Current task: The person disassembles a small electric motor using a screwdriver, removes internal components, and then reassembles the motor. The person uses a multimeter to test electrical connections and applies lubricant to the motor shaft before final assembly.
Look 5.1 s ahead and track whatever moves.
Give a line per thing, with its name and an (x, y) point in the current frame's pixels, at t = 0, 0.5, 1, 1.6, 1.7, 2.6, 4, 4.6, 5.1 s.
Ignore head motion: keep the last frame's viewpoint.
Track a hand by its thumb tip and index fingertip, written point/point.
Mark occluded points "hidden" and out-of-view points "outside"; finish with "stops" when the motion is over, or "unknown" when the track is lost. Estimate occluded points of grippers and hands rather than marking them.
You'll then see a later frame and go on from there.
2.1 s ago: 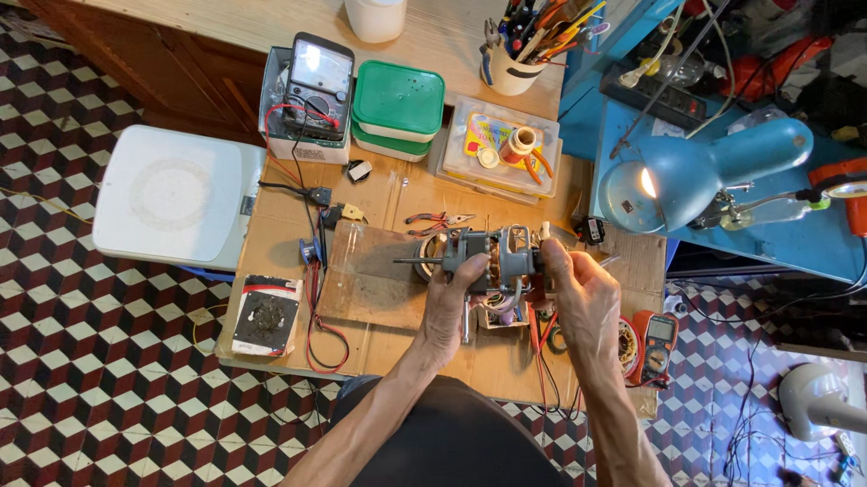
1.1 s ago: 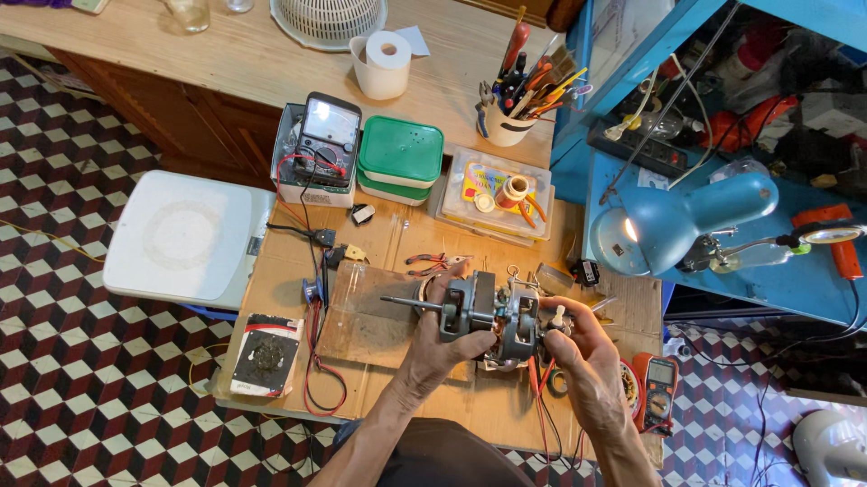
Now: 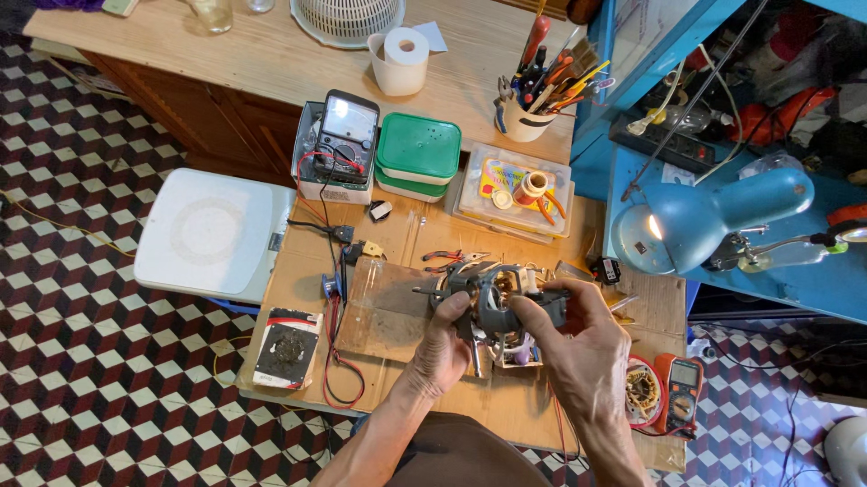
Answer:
small electric fan motor: (493, 303) (472, 302) (444, 314) (455, 332) (455, 329) (460, 296) (454, 283) (474, 287) (480, 296)
left hand: (461, 298)/(486, 287) (427, 284)/(474, 274) (390, 294)/(459, 281) (413, 297)/(468, 294) (415, 295)/(468, 290) (417, 276)/(476, 281) (413, 271)/(459, 271) (439, 280)/(470, 276) (460, 301)/(466, 271)
right hand: (520, 304)/(544, 289) (476, 322)/(522, 267) (540, 308)/(546, 271) (497, 311)/(494, 287) (501, 309)/(499, 287) (497, 272)/(490, 264) (487, 306)/(515, 245) (486, 306)/(524, 250) (495, 328)/(528, 263)

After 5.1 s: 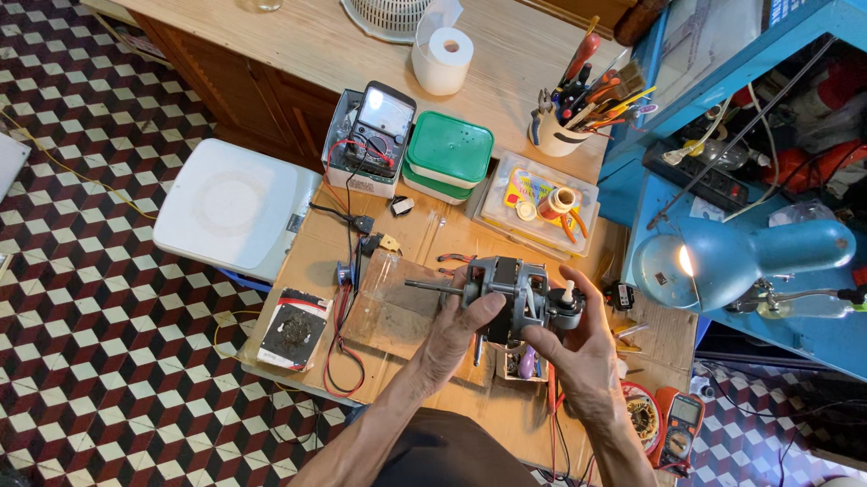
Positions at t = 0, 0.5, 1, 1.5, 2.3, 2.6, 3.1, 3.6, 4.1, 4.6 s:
small electric fan motor: (512, 299) (522, 311) (518, 310) (511, 322) (486, 301) (472, 301) (462, 299) (417, 286) (374, 284) (396, 279)
left hand: (494, 302)/(498, 272) (508, 339)/(500, 265) (502, 332)/(497, 263) (502, 345)/(492, 277) (498, 317)/(470, 272) (504, 348)/(454, 277) (504, 351)/(416, 258) (391, 284)/(404, 260) (283, 262)/(410, 274) (319, 257)/(428, 267)
right hand: (525, 334)/(563, 271) (517, 363)/(567, 273) (510, 363)/(565, 277) (504, 373)/(550, 290) (508, 314)/(531, 280) (509, 313)/(529, 286) (540, 328)/(510, 287) (502, 344)/(467, 296) (467, 299)/(453, 298) (501, 299)/(482, 313)

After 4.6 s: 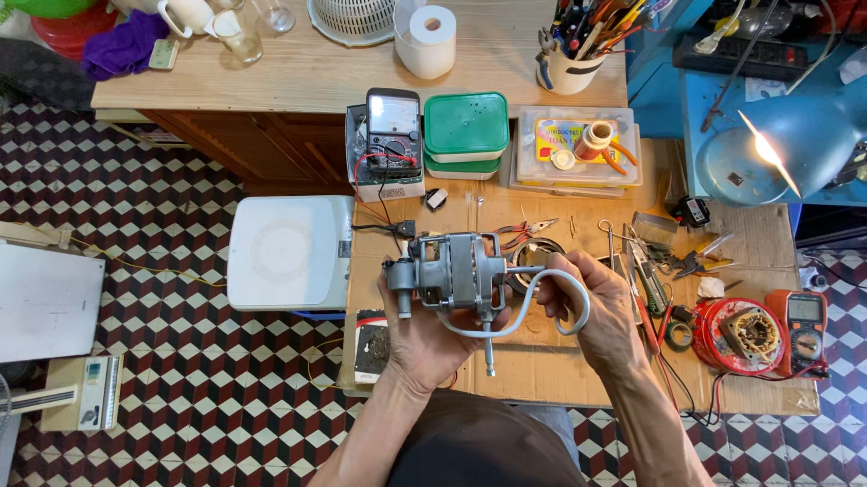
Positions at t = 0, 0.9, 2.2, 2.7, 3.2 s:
small electric fan motor: (451, 272) (458, 280) (460, 298) stops
left hand: (375, 274)/(478, 250) (379, 279)/(484, 263) (393, 282)/(484, 282) (388, 285)/(478, 278) (384, 286)/(469, 281)
right hand: (561, 261)/(546, 279) (564, 279)/(549, 294) (573, 249)/(560, 226) (555, 303)/(545, 323) (557, 303)/(542, 327)

